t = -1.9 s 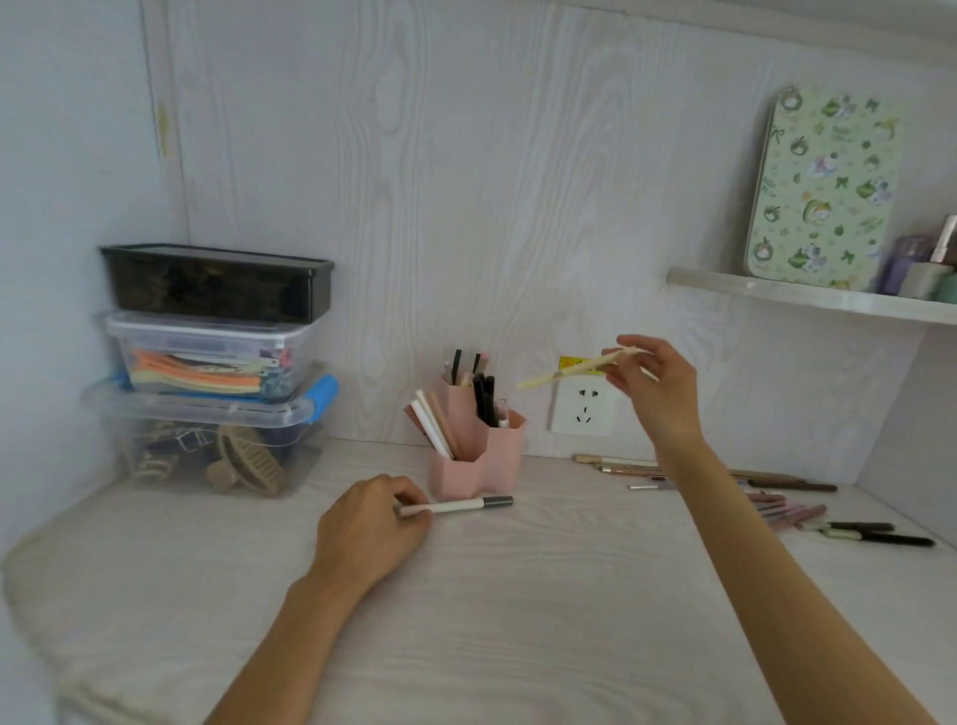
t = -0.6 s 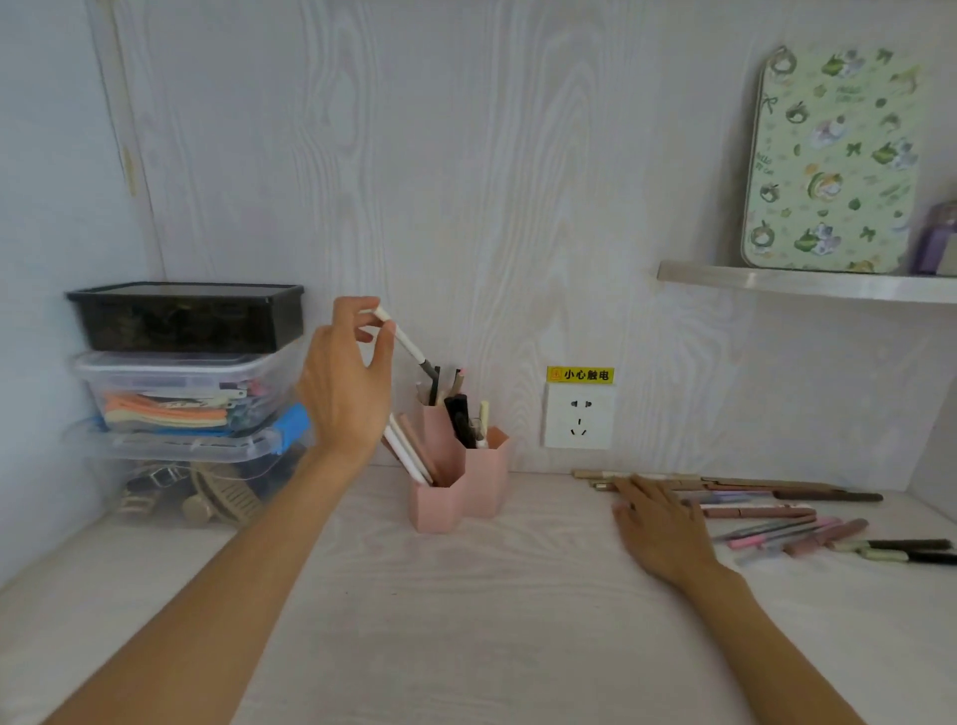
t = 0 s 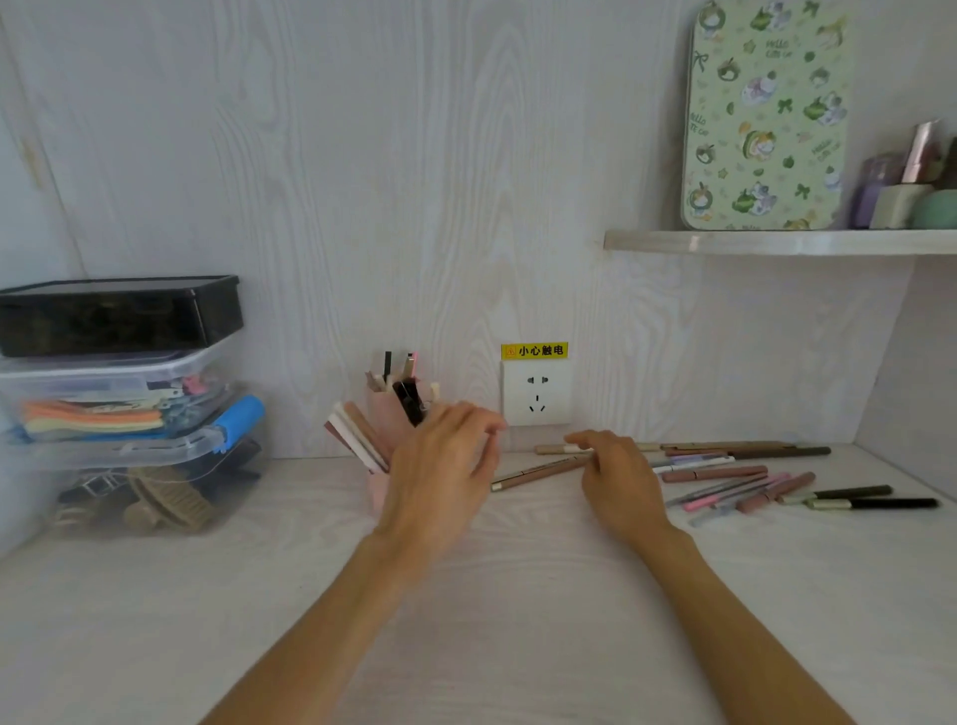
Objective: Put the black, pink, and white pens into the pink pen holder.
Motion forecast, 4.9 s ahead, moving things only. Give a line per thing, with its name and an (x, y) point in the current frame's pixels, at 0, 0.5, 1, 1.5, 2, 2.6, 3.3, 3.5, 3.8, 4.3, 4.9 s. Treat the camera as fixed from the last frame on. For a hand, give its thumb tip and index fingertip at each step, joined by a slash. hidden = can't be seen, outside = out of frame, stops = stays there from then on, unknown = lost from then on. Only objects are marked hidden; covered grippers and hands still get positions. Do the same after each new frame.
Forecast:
rose-brown pencil: (541, 474) (524, 483) (429, 521) (387, 530) (379, 522) (370, 502) (292, 354) (353, 343) hidden hidden hidden
slim metallic beige pen: (532, 471) (522, 478) (451, 508) (465, 455) (383, 346) hidden hidden hidden hidden hidden hidden
grey pen with silver tip: hidden hidden hidden hidden hidden (664, 465) (557, 480) (545, 490) (525, 505) (531, 497) (360, 480)
left hand: (491, 432)/(503, 418) (500, 488)/(504, 486) (376, 524)/(391, 519) (346, 517)/(363, 512) (339, 506)/(345, 500) (339, 479)/(341, 469) (245, 316)/(239, 294) (326, 305)/(320, 291) (376, 388)/(373, 379) (484, 506)/(489, 486) (343, 428)/(351, 418)
right hand: (597, 461)/(567, 434) (559, 481)/(535, 455) (522, 502)/(515, 497) (538, 425)/(526, 422) (401, 300)/(417, 301) (534, 403)/(521, 392) (573, 482)/(552, 472) (556, 489)/(536, 482) (541, 498)/(522, 480) (580, 480)/(570, 452) (522, 496)/(506, 488)

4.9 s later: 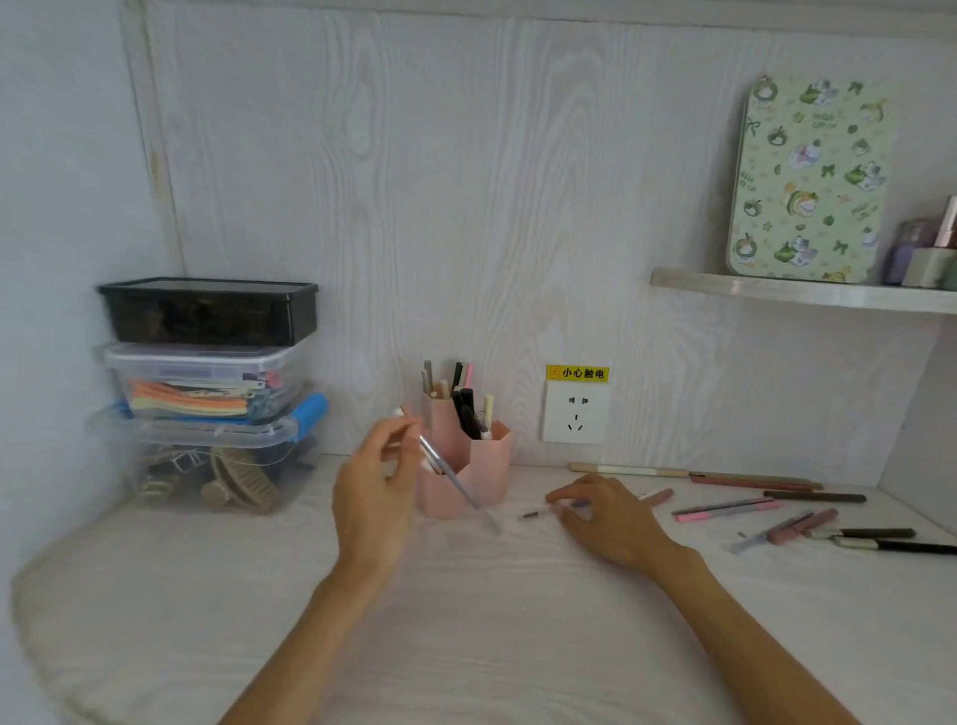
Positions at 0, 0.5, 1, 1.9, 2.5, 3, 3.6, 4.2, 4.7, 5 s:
grey pen with silver tip: (449, 472) (443, 368) hidden hidden hidden hidden hidden hidden hidden hidden
slim lavender pen: (556, 508) (548, 509) (547, 488) (467, 335) hidden hidden hidden hidden hidden hidden
slim white pen: (641, 508) (641, 508) (641, 508) (641, 508) (641, 508) (539, 514) (452, 370) hidden hidden hidden
thick dusty pink pen: (655, 498) (655, 498) (655, 498) (655, 498) (655, 498) (551, 518) (540, 516) (541, 519) (585, 450) (599, 369)
left hand: (416, 429)/(423, 420) (426, 331)/(426, 325) (496, 472)/(493, 463) (455, 486)/(423, 472) (446, 481)/(437, 449) (517, 513)/(526, 495) (438, 353)/(433, 335) (475, 372)/(470, 379) (466, 483)/(426, 455) (466, 470)/(438, 456)
right hand: (562, 507)/(546, 499) (547, 510)/(542, 507) (540, 492)/(534, 488) (467, 321)/(468, 296) (658, 485)/(627, 467) (593, 508)/(570, 474) (569, 509)/(542, 491) (558, 514)/(548, 510) (593, 457)/(582, 441) (597, 370)/(632, 321)

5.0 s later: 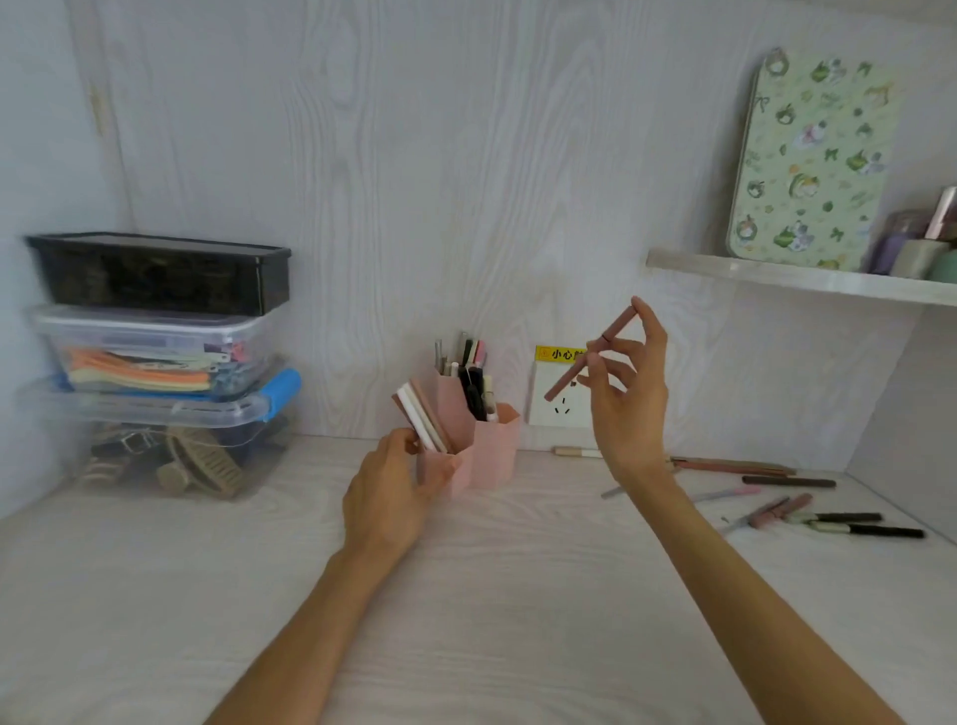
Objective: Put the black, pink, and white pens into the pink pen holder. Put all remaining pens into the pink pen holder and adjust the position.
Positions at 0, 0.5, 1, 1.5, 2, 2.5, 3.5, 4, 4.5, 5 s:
thick dusty pink pen: (591, 351) (501, 393) hidden hidden hidden hidden hidden hidden hidden hidden
slim brown pencil: (733, 463) (733, 463) (733, 463) (717, 468) (707, 490) (571, 493) (458, 309) hidden hidden hidden
slim tan pencil: hidden hidden (772, 467) (760, 467) (760, 488) (587, 491) (612, 481) (614, 481) (635, 442) (627, 423)
pink and silver pen: (718, 495) (718, 495) (718, 495) (718, 495) (689, 532) (656, 543) (648, 535) (648, 535) (648, 535) (599, 529)
grey pen with silver tip: (636, 483) (636, 483) (636, 483) (636, 483) (643, 500) (563, 502) (550, 492) stops
white pen with tan ends: (598, 453) (598, 453) (598, 453) (610, 460) (577, 465) (562, 461) stops
left hand: (453, 453)/(422, 439) (467, 474)/(426, 437) (609, 478)/(589, 439) (623, 477)/(582, 449) (599, 492)/(559, 472) (542, 490)/(541, 498) (424, 276)/(421, 258) (453, 325)/(456, 325) (609, 490)/(572, 481) (552, 519)/(552, 516)
right hand: (596, 352)/(634, 301) (512, 398)/(498, 360) (700, 467)/(693, 454) (697, 480)/(688, 466) (699, 507)/(674, 484) (595, 503)/(570, 488) (551, 492)/(543, 473) (557, 486)/(547, 481) (602, 430)/(604, 423) (674, 404)/(689, 401)

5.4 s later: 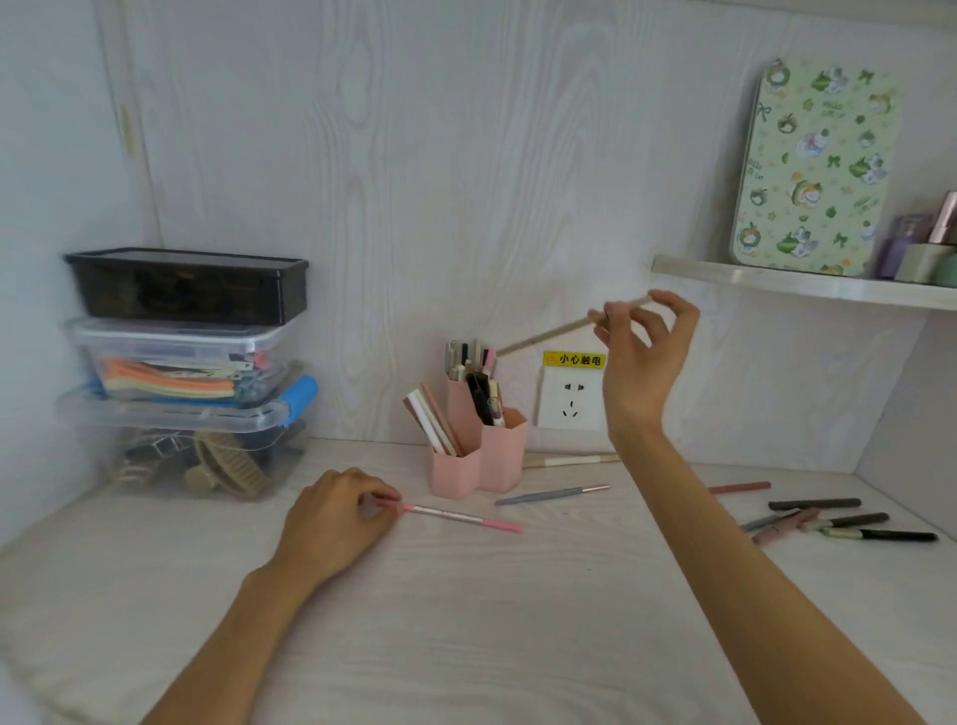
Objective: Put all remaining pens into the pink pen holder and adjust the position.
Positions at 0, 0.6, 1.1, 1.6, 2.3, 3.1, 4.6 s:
slim tan pencil: (568, 327) (475, 360) hidden hidden hidden hidden hidden
pink and silver pen: (449, 514) (415, 480) (384, 442) (464, 336) hidden hidden hidden
grey pen with silver tip: (552, 495) (552, 495) (541, 492) (524, 489) (608, 403) (616, 379) hidden
white pen with tan ends: (571, 460) (571, 460) (571, 460) (571, 460) (577, 461) (566, 479) (386, 378)
left hand: (401, 503)/(404, 495) (363, 463)/(373, 447) (336, 416)/(325, 402) (448, 296)/(444, 282) (567, 472)/(579, 463) (533, 486)/(551, 473) (324, 345)/(312, 331)
right hand: (619, 304)/(650, 295) (471, 348)/(469, 355) (558, 491)/(550, 483) (554, 486)/(548, 488) (637, 415)/(634, 421) (647, 383)/(656, 373) (653, 487)/(669, 464)

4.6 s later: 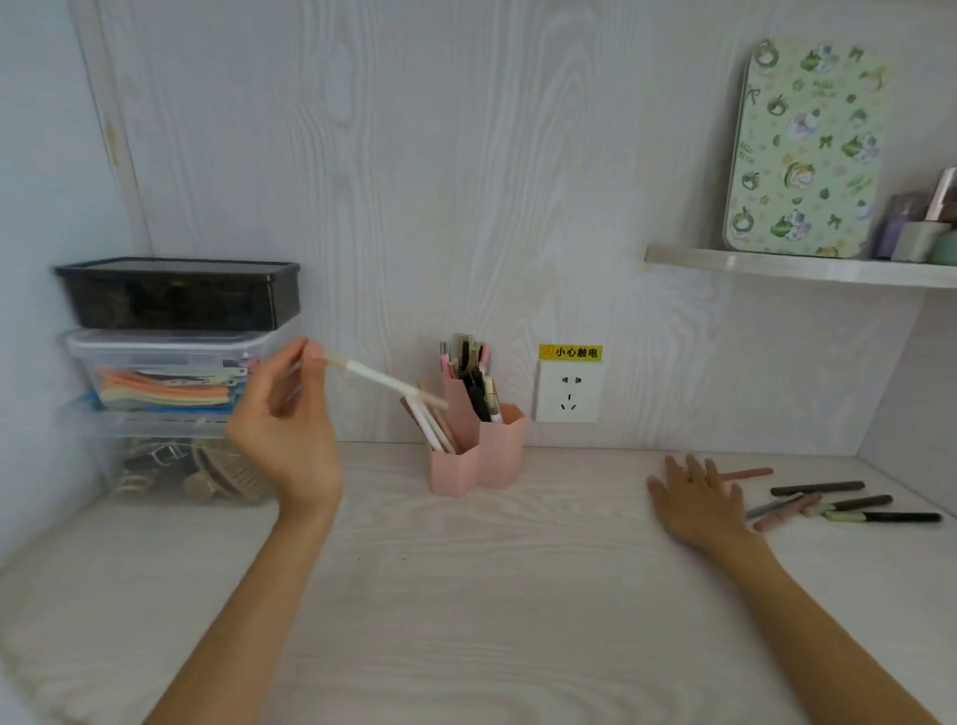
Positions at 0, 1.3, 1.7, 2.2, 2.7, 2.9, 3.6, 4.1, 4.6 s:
coral pink pencil: (740, 474) (600, 482) (534, 475) (497, 458) (426, 396) (443, 402) (437, 395) stops
slim blue-grey pen: (769, 508) (769, 508) (769, 508) (667, 508) (577, 508) (550, 507) (510, 525) (663, 420) (536, 315)
thick dusty pink pen: (787, 511) (787, 511) (787, 511) (680, 492) (578, 474) (592, 483) (558, 465) (593, 488) (487, 506)
left hand: (314, 348)/(302, 334) (593, 499)/(574, 489) (507, 471)/(510, 464) (451, 448)/(456, 438) (394, 365)/(393, 344) (431, 372)/(426, 349) (430, 372)/(413, 354) (604, 500)/(596, 481) (456, 510)/(454, 500)
right hand: (653, 476)/(670, 453) (644, 487)/(625, 457) (649, 470)/(638, 444) (695, 495)/(720, 492) (581, 481)/(548, 473) (612, 495)/(570, 483) (537, 509)/(519, 508) (669, 416)/(681, 402) (530, 320)/(586, 260)

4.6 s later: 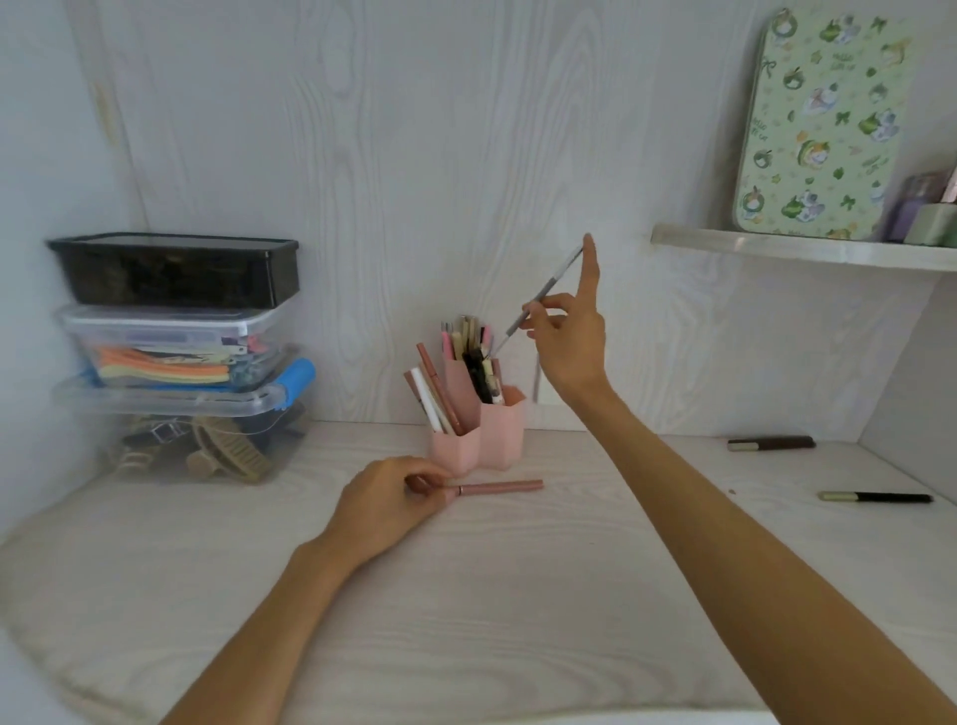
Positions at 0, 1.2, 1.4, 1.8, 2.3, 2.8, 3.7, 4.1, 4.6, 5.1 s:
thick dusty pink pen: (487, 487) (526, 424) (536, 412) (514, 362) (516, 383) stops
black pen with gold cap: (875, 496) (875, 496) (819, 454) (739, 439) (611, 447) (651, 429) (454, 326) hidden hidden hidden
dark brown pen with silver cap: (772, 444) (772, 444) (784, 445) (740, 443) (596, 466) (559, 481) (465, 495) (474, 494) (426, 389) (463, 391)
dark brown pencil: (772, 439) (772, 439) (775, 440) (722, 439) (569, 455) (520, 480) (520, 480) (520, 480) (491, 470) (586, 346)
left hand: (457, 490)/(455, 481) (504, 413)/(492, 405) (511, 391)/(499, 373) (502, 318)/(489, 306) (524, 394)/(518, 360) (546, 482)/(549, 464) (438, 492)/(412, 474) (428, 493)/(428, 486) (380, 353)/(379, 335) (453, 365)/(455, 352)
right hand: (534, 301)/(593, 239) (762, 464)/(809, 445) (727, 447)/(749, 426) (666, 452)/(671, 444) (582, 489)/(553, 462) (655, 443)/(644, 405) (457, 300)/(470, 298) (547, 351)/(544, 366) (526, 473)/(518, 467) (632, 387)/(625, 375)

